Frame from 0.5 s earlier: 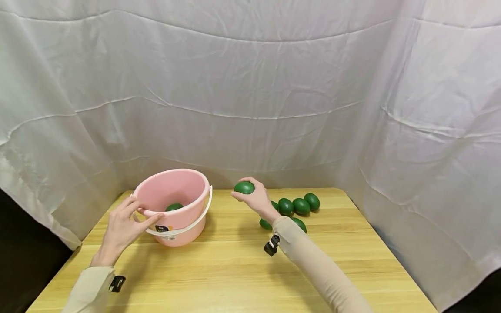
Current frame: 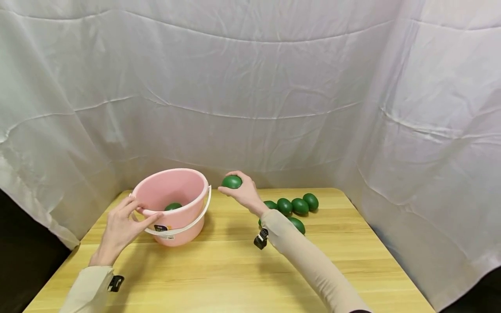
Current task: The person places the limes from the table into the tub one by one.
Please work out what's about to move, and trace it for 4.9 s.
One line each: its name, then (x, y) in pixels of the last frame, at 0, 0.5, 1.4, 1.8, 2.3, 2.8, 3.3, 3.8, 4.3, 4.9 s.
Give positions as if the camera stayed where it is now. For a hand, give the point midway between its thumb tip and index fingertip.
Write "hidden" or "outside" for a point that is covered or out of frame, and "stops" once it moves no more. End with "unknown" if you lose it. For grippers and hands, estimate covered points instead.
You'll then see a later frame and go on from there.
green lime: (232, 182) (216, 180) (192, 180) (183, 184) (181, 187) hidden hidden hidden hidden hidden
right hand: (223, 182) (209, 181) (185, 182) (177, 185) (173, 193) (171, 192) (177, 189) (192, 187) (206, 191) (238, 197)

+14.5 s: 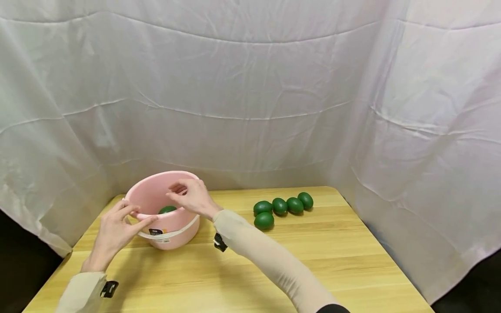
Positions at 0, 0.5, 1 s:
right hand: (170, 192) (187, 190) (209, 197)

